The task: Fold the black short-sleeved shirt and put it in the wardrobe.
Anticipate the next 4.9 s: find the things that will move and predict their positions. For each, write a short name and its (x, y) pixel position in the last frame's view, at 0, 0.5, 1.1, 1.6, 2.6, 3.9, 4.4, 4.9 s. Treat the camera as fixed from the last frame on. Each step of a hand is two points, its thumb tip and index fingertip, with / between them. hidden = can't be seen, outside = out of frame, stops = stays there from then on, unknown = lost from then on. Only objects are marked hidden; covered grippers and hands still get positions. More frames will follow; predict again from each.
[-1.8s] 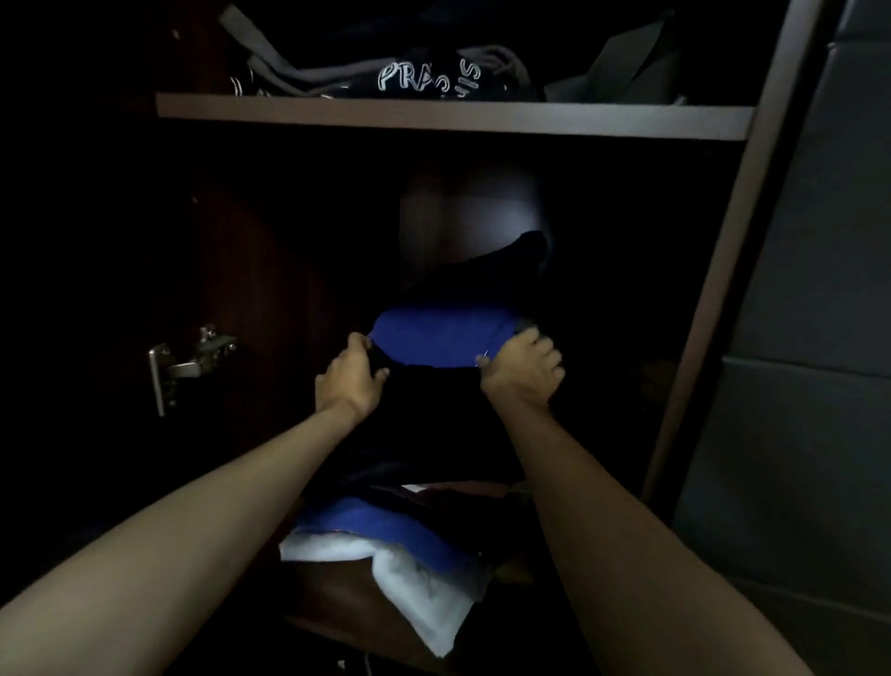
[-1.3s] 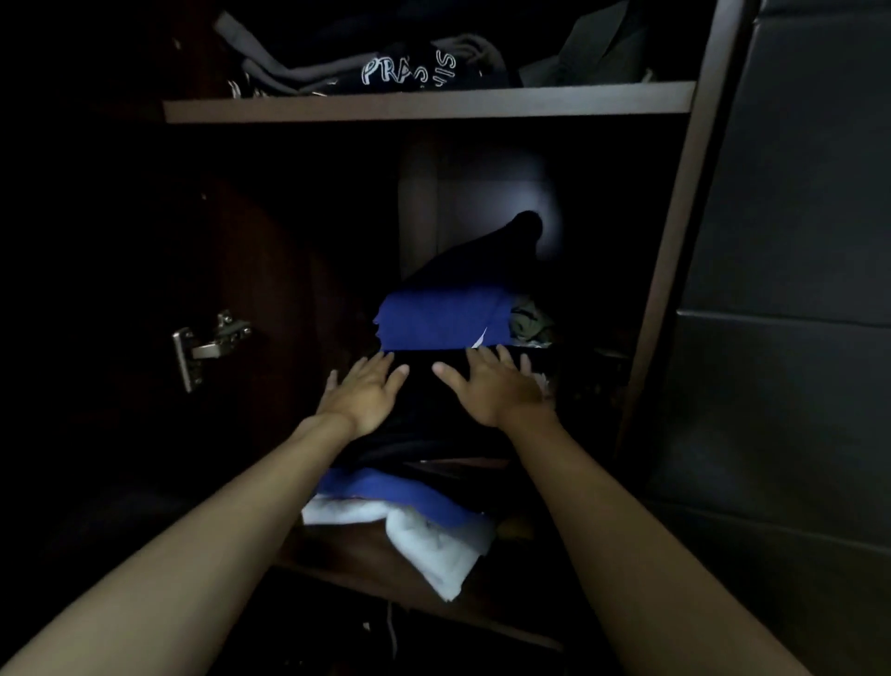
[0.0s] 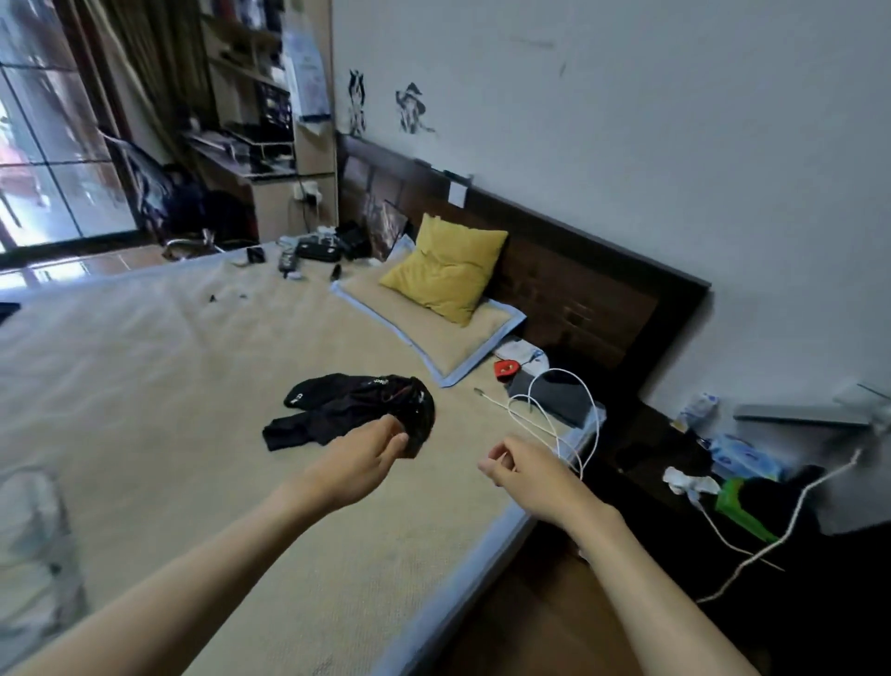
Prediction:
black Astralis short-sleeved shirt: (355, 407) (355, 407) (362, 408) (360, 385) (256, 361) (308, 407) (370, 626) (350, 568)
left hand: (404, 435)/(402, 444) (358, 411)/(352, 418) (359, 414)/(356, 422) (353, 363)/(365, 377) (122, 206)/(144, 211) (159, 263)/(138, 308) (167, 536)/(200, 577) (238, 511)/(244, 515)
right hand: (478, 462)/(491, 469) (420, 422)/(429, 418) (396, 410)/(397, 391) (357, 358)/(349, 374) (326, 262)/(315, 264) (346, 203)/(365, 247) (533, 332)/(502, 358) (355, 423)/(362, 438)

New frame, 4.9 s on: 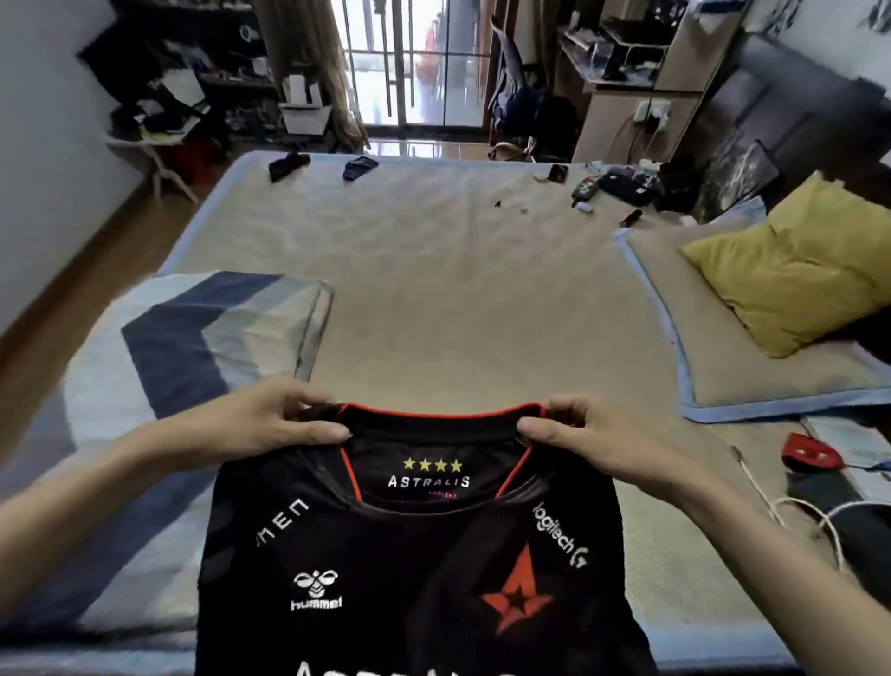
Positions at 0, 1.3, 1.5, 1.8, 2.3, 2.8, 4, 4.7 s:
black Astralis short-sleeved shirt: (425, 571) (413, 460) (412, 456) (413, 459) (411, 464) (412, 461) (430, 474) (445, 482)
left hand: (346, 432)/(351, 439) (368, 372)/(362, 379) (352, 406)/(355, 409) (332, 425)/(327, 427) (318, 409)/(301, 414) (329, 402)/(314, 408) (389, 403)/(393, 405) (430, 403)/(433, 392)
right hand: (520, 420)/(523, 439) (452, 366)/(462, 379) (471, 390)/(473, 396) (478, 388)/(482, 387) (501, 409)/(502, 405) (511, 394)/(515, 403) (470, 427)/(480, 403) (486, 418)/(482, 417)

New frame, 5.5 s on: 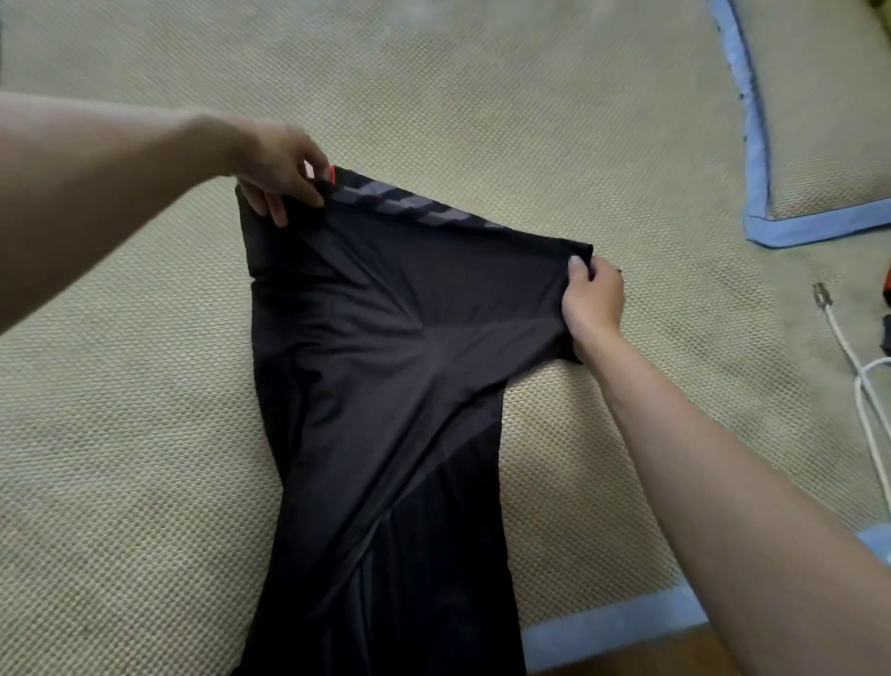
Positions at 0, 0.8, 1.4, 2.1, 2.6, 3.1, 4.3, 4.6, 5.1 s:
black Astralis short-sleeved shirt: (397, 397) (408, 412) (393, 463) (352, 592) (386, 610) (412, 518) (423, 517) (417, 462) (422, 487)
left hand: (320, 203)/(321, 194) (384, 286)/(377, 263) (359, 625)/(327, 599) outside outside outside outside outside (468, 399)/(455, 347)
right hand: (581, 260)/(566, 276) (599, 266)/(628, 275) (432, 492)/(431, 527) outside outside outside outside outside (581, 409)/(540, 419)

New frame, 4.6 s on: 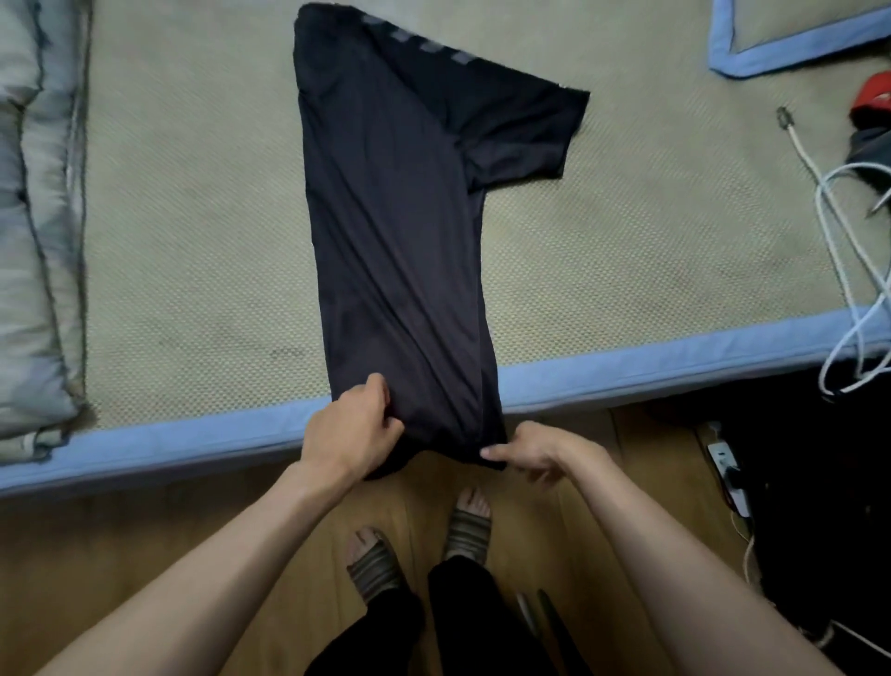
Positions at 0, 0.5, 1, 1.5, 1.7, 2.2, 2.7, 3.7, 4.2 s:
black Astralis short-sleeved shirt: (406, 230) (410, 249) (411, 208) (388, 186) (394, 204) (384, 143) (384, 173) (396, 208) (402, 249)
left hand: (392, 416)/(379, 403) (445, 170)/(437, 134) (460, 118)/(463, 84) (307, 65)/(302, 52) (317, 48)/(291, 53) outside (311, 151)/(310, 148) (346, 101)/(337, 80) (340, 303)/(329, 281)
right hand: (478, 453)/(508, 455) (535, 160)/(512, 206) (513, 106)/(525, 122) (391, 101)/(401, 89) (442, 58)/(467, 70) outside (463, 145)/(473, 134) (417, 99)/(428, 97) (440, 299)/(450, 269)

